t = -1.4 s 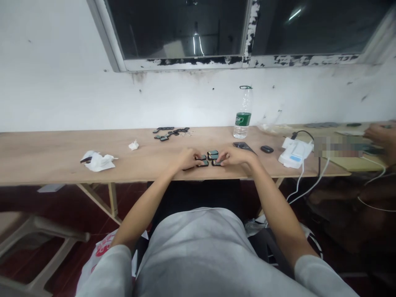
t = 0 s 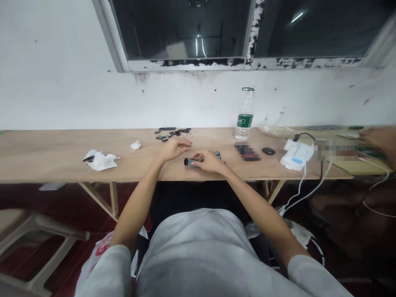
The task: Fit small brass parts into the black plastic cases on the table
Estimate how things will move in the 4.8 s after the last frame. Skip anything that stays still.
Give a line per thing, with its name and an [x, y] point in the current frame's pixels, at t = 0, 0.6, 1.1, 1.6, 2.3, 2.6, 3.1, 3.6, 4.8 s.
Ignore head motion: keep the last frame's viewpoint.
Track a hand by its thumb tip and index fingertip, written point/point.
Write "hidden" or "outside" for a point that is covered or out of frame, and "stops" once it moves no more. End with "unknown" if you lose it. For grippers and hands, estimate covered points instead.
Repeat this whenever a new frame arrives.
black plastic case with grey face: [191, 162] [204, 149] [204, 149] [205, 149] [204, 153] [199, 152] [193, 161] stops
small brass part: hidden [199, 147] hidden hidden hidden hidden hidden [190, 162] [190, 162]
left hand: [191, 149]/[191, 147] [199, 151]/[200, 150] [201, 152]/[204, 151] [197, 149]/[200, 149] [201, 158]/[198, 152] [201, 159]/[199, 151] [193, 166]/[189, 161] [187, 154]/[182, 156] [187, 157]/[182, 159]
right hand: [192, 164]/[191, 161] [204, 149]/[204, 148] [202, 149]/[203, 148] [204, 148]/[205, 148] [203, 153]/[201, 150] [198, 152]/[197, 149] [216, 146]/[214, 146] [226, 153]/[225, 156] [226, 156]/[215, 155]

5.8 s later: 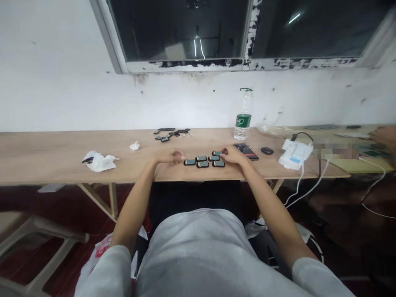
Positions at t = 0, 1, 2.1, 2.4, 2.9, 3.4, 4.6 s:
black plastic case with grey face: [217, 153] [215, 146] [207, 148] [207, 148] [217, 149] [215, 154] hidden
small brass part: [213, 153] [211, 146] hidden hidden hidden [183, 159] [180, 162]
left hand: [185, 159]/[183, 160] [196, 151]/[195, 155] [199, 153]/[204, 149] [201, 154]/[203, 150] [188, 152]/[188, 152] [181, 162]/[184, 160] [184, 146]/[179, 153]
right hand: [220, 156]/[220, 155] [218, 147]/[216, 145] [207, 148]/[207, 146] [206, 149]/[206, 146] [218, 149]/[217, 146] [218, 153]/[217, 151] [217, 154]/[217, 151]

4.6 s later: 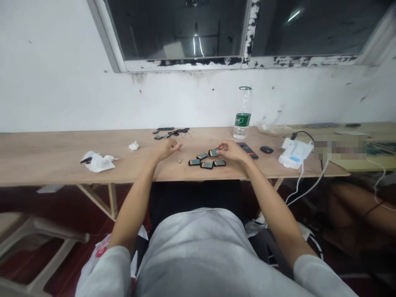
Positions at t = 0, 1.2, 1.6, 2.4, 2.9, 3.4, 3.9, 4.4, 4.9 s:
black plastic case with grey face: [213, 153] [206, 148] [206, 148] [213, 153] [214, 156] stops
black plastic case with grey face: [220, 163] [220, 163] [220, 163] [220, 163] [220, 163] [220, 163] [218, 159] [206, 149] [205, 148]
small brass part: [210, 153] hidden hidden hidden [177, 161] stops
small brass part: [216, 163] hidden hidden hidden hidden hidden [215, 162] [208, 155] [200, 148]
left hand: [183, 145]/[179, 152] [199, 153]/[202, 150] [201, 154]/[204, 149] [176, 159]/[174, 159] [179, 164]/[177, 160] [179, 160]/[178, 157] [184, 151]/[181, 153] [201, 154]/[201, 154] [199, 153]/[201, 152]
right hand: [216, 153]/[216, 151] [206, 148]/[206, 146] [206, 148]/[207, 146] [214, 152]/[214, 151] [217, 157]/[217, 156] [218, 162]/[223, 161] [219, 162]/[219, 158] [207, 150]/[208, 147] [206, 147]/[208, 145]

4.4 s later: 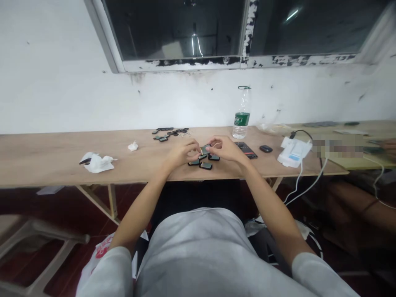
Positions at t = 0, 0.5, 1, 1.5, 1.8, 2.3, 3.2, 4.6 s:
black plastic case with grey face: [205, 149] [205, 148] [206, 147] [205, 146] [215, 153] [219, 162] hidden [218, 161]
black plastic case with grey face: [205, 166] [205, 166] [205, 166] [205, 166] [205, 166] [205, 166] [206, 165] [204, 148]
small brass part: [208, 155] [200, 148] hidden hidden hidden [174, 161] [174, 162] hidden
small brass part: [202, 164] [202, 164] [202, 164] [202, 164] [202, 164] [202, 164] [203, 164] [199, 148]
left hand: [200, 154]/[200, 153] [199, 153]/[200, 152] [199, 153]/[203, 150] [197, 148]/[199, 145] [187, 152]/[185, 147] [174, 164]/[177, 157] [176, 164]/[179, 156] [199, 153]/[199, 152]
right hand: [206, 150]/[207, 147] [205, 147]/[207, 145] [205, 145]/[208, 145] [207, 145]/[209, 143] [218, 151]/[218, 149] [220, 163]/[223, 163] [209, 171]/[210, 166] [205, 148]/[205, 144]

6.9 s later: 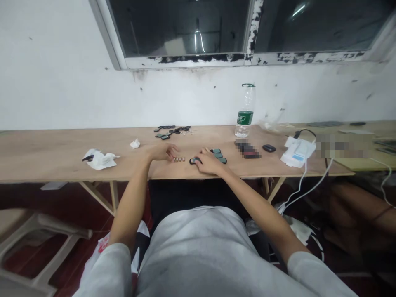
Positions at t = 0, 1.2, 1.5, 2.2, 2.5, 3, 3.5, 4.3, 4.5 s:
black plastic case with grey face: [195, 160] [199, 152] [198, 150] [200, 147] [202, 146] [201, 147] [201, 150] [197, 155] [196, 159]
small brass part: hidden [194, 153] [193, 150] [196, 146] [198, 144] hidden hidden hidden hidden
left hand: [173, 162]/[178, 154] [173, 156]/[177, 149] [182, 150]/[182, 148] [195, 151]/[198, 148] [195, 150]/[198, 149] [197, 152]/[199, 148] [198, 153]/[199, 152] [186, 141]/[187, 143] [179, 149]/[179, 149]
right hand: [196, 161]/[195, 162] [198, 153]/[198, 149] [198, 149]/[197, 146] [198, 147]/[199, 144] [200, 144]/[201, 143] [200, 145]/[202, 144] [198, 149]/[200, 147] [197, 151]/[196, 150] [196, 155]/[195, 155]

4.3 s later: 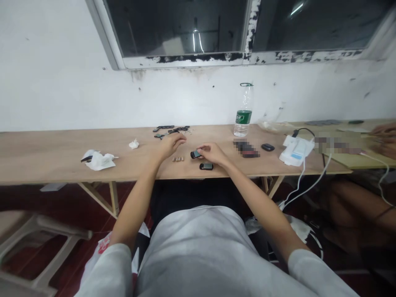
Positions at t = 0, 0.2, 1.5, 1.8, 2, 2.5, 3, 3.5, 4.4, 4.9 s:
black plastic case with grey face: hidden hidden [202, 154] [202, 153] [202, 153] [201, 148] [199, 145] [201, 146] [201, 145] [204, 151]
left hand: [185, 141]/[186, 142] [178, 149]/[178, 149] [175, 161]/[177, 152] [177, 158]/[179, 152] [177, 158]/[179, 152] [176, 156]/[177, 151] [195, 149]/[197, 147] [195, 150]/[197, 149] [195, 146]/[198, 144] [179, 144]/[179, 148]
right hand: [195, 151]/[195, 150] [195, 154]/[194, 154] [204, 157]/[199, 154] unknown

